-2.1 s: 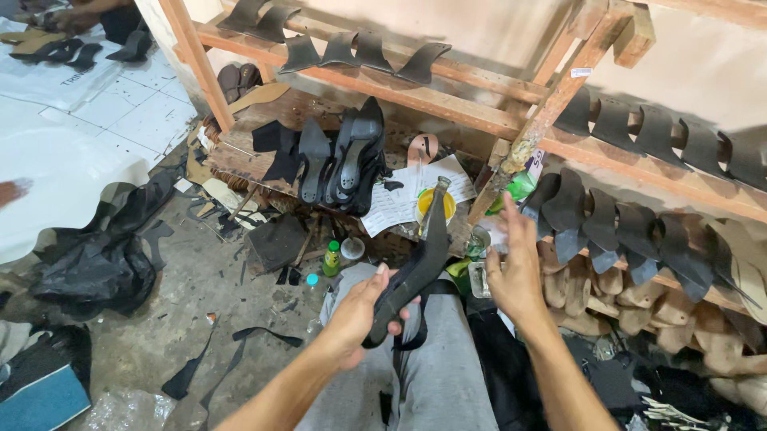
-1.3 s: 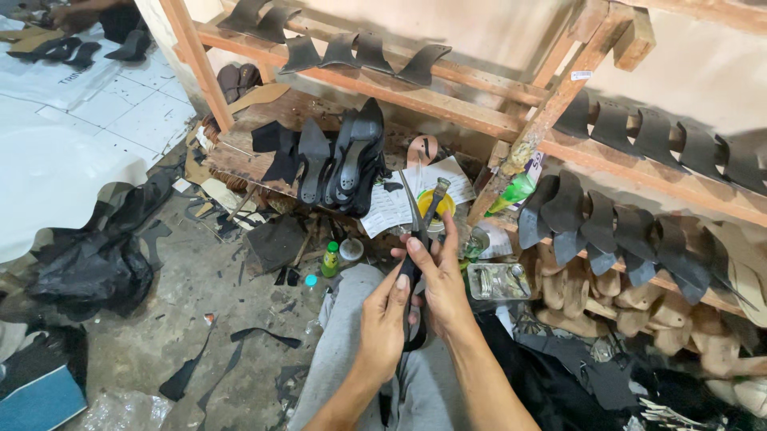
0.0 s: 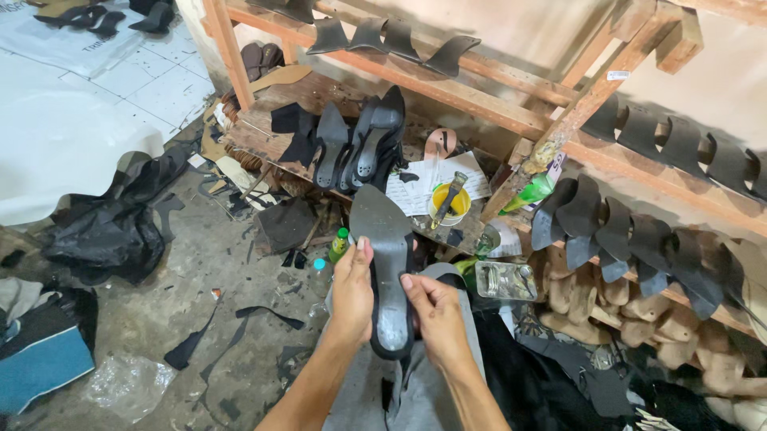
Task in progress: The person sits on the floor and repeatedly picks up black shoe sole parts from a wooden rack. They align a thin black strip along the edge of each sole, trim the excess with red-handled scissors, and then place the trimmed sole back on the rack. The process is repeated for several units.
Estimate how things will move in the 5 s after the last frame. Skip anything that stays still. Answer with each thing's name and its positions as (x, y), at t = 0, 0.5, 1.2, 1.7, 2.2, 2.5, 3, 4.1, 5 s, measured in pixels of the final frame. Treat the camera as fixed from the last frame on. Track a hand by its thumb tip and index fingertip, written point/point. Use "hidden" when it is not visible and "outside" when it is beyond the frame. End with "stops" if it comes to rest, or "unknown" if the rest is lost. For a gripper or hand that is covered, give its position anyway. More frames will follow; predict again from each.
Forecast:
black pointed shoe sole with edge strip: (387, 269) (368, 253) (401, 335) (407, 304) (388, 270) (384, 264) (406, 238) (419, 284) (385, 284)
left hand: (365, 240)/(391, 240) (403, 299)/(377, 258) (423, 279)/(436, 302) (397, 248)/(424, 256) (367, 222)/(373, 240) (360, 220)/(386, 229) (386, 255)/(396, 261) (400, 278)/(408, 284) (359, 254)/(359, 243)
right hand: (407, 280)/(396, 286) (435, 281)/(424, 288) (433, 258)/(437, 262) (435, 221)/(424, 226) (396, 260)/(390, 237) (401, 278)/(389, 286) (432, 254)/(411, 253) (440, 253)/(433, 249) (393, 294)/(390, 287)

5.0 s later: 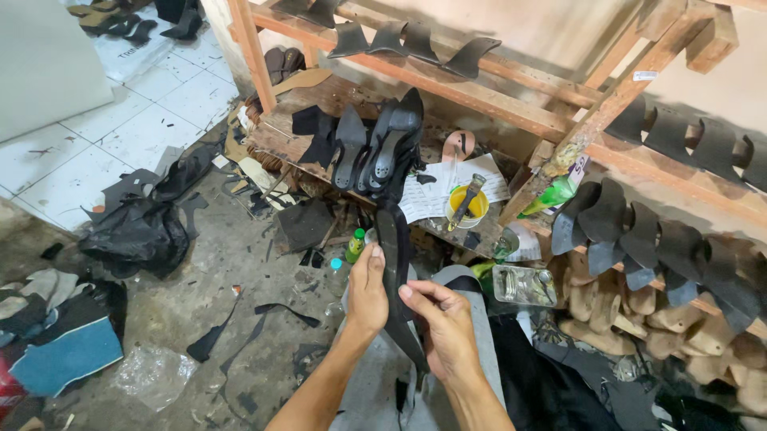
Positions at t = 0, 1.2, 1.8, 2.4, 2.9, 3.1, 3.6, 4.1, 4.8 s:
black pointed shoe sole with edge strip: (399, 285) (396, 283) (378, 252) (388, 262) (404, 266) (414, 226) (348, 139) stops
thin black edging strip: hidden (423, 332) (423, 332) (423, 332) (423, 332) (423, 332) (454, 303) (467, 274) (480, 282)
left hand: (374, 254)/(374, 244) (391, 282)/(388, 266) (354, 230)/(356, 214) (388, 251)/(377, 234) (394, 244)/(393, 263) (386, 261)/(399, 241) (354, 173)/(325, 141) (455, 288)/(466, 278) (467, 263)/(466, 250)
right hand: (407, 294)/(404, 288) (437, 276)/(423, 277) (413, 292)/(406, 283) (408, 260)/(405, 259) (433, 259)/(427, 261) (457, 229)/(442, 222) (439, 339)/(428, 328) (474, 291)/(477, 283) (466, 310)/(507, 234)

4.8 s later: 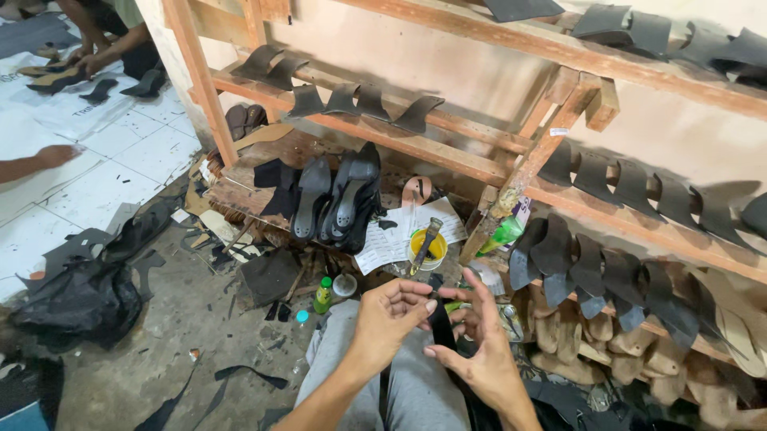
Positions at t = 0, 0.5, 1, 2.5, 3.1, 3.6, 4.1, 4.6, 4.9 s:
black pointed shoe sole: (372, 102) (372, 102) (394, 104) (424, 98) (445, 167) (396, 265) (389, 306) (378, 314) (385, 305)
black pointed shoe sole: (417, 113) (417, 113) (417, 113) (384, 104) stops
thin black edging strip: (441, 323) (456, 287) (460, 284) (402, 238) (462, 250) (626, 345) (448, 283) (492, 277) (455, 294)
left hand: (431, 304)/(429, 292) (416, 190)/(414, 172) (385, 128)/(388, 121) (360, 112)/(363, 104) (391, 144)/(410, 103) (386, 272)/(389, 255) (372, 278)/(378, 265) (360, 287)/(396, 277) (366, 301)/(364, 270)
right hand: (433, 353)/(465, 273) (440, 293)/(449, 282) (442, 287)/(446, 279) (406, 151)/(406, 150) (459, 223)/(455, 233) (718, 298)/(708, 267) (457, 282)/(467, 265) (485, 285)/(503, 249) (461, 294)/(457, 274)

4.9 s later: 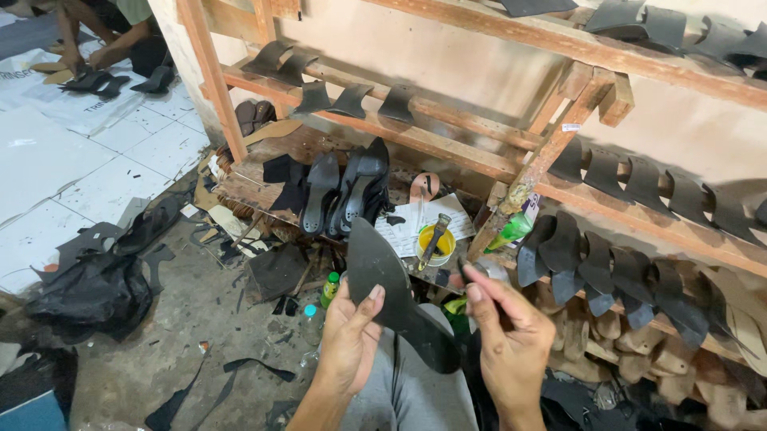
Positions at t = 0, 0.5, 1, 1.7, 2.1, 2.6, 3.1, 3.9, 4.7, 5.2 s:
black pointed shoe sole: (395, 299) (369, 323) (393, 303) (385, 303) (375, 319) (387, 317) (376, 332) (387, 331) (396, 305) (390, 305)
thin black edging strip: (467, 287) (472, 292) (468, 324) (429, 331) (439, 335) (431, 333) (488, 303) (472, 284) (445, 313) (418, 305)
left hand: (376, 295)/(374, 264) (358, 283)/(396, 273) (378, 296)/(372, 267) (371, 298)/(367, 265) (355, 289)/(392, 274) (366, 297)/(359, 269) (374, 296)/(416, 297) (377, 306)/(387, 289) (382, 299)/(382, 271) (380, 303)/(374, 268)
right hand: (471, 289)/(467, 269) (483, 291)/(478, 278) (446, 303)/(449, 291) (416, 323)/(420, 307) (428, 324)/(432, 310) (420, 320)/(424, 309) (449, 298)/(467, 273) (467, 265)/(462, 255) (435, 311)/(439, 293) (419, 320)/(421, 302)

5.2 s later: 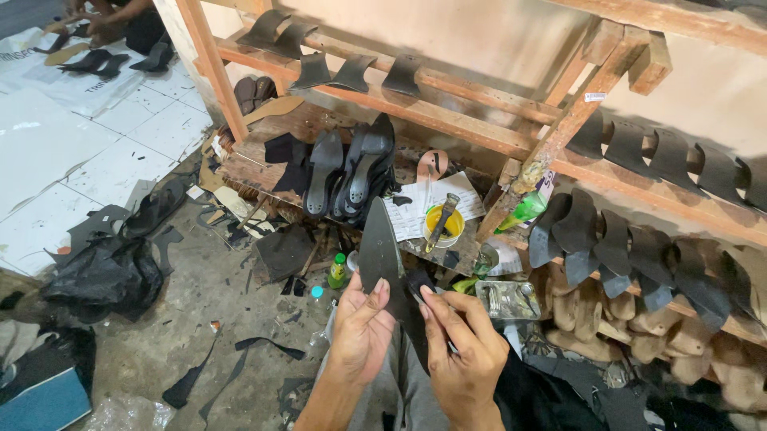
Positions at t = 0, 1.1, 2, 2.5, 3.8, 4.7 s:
black pointed shoe sole: (395, 291) (398, 302) (391, 301) (392, 310) (357, 277) (329, 286)
thin black edging strip: (424, 292) (464, 321) (435, 331) (425, 311) (416, 317) (430, 302)
left hand: (384, 289)/(378, 253) (396, 286)/(389, 265) (391, 288)/(382, 262) (394, 289)/(385, 270) (347, 240)/(377, 253) (296, 263)/(328, 251)
right hand: (425, 308)/(427, 289) (442, 306)/(446, 287) (417, 311)/(418, 294) (411, 311)/(426, 282) (423, 329)/(413, 301) (420, 313)/(420, 297)

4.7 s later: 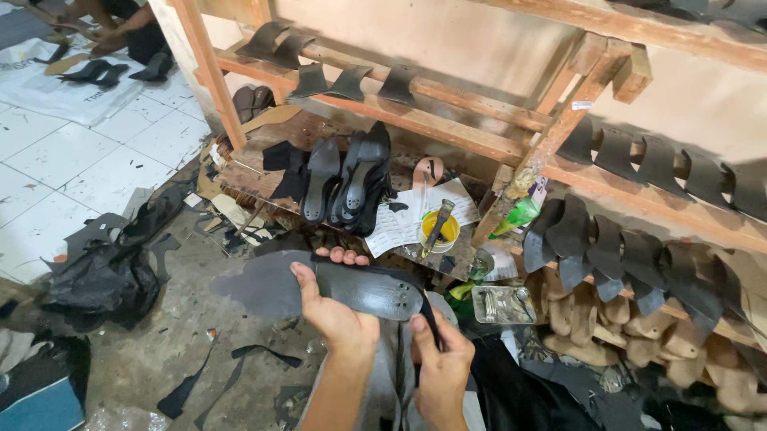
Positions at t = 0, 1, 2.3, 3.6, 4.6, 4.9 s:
black pointed shoe sole: (326, 290) (382, 354) (393, 337) (381, 330) (390, 327) (408, 297)
thin black edging strip: (425, 305) (416, 277) (363, 238) (348, 226) (337, 359) (420, 295)
left hand: (293, 267)/(326, 255) (405, 314)/(405, 317) (375, 273)/(401, 284) (358, 270)/(389, 291) (413, 289)/(424, 306) (413, 298)/(413, 279)
right hand: (416, 316)/(416, 300) (474, 300)/(461, 280) (413, 323)/(409, 305) (426, 335)/(421, 336) (453, 300)/(428, 282) (456, 303)/(449, 279)

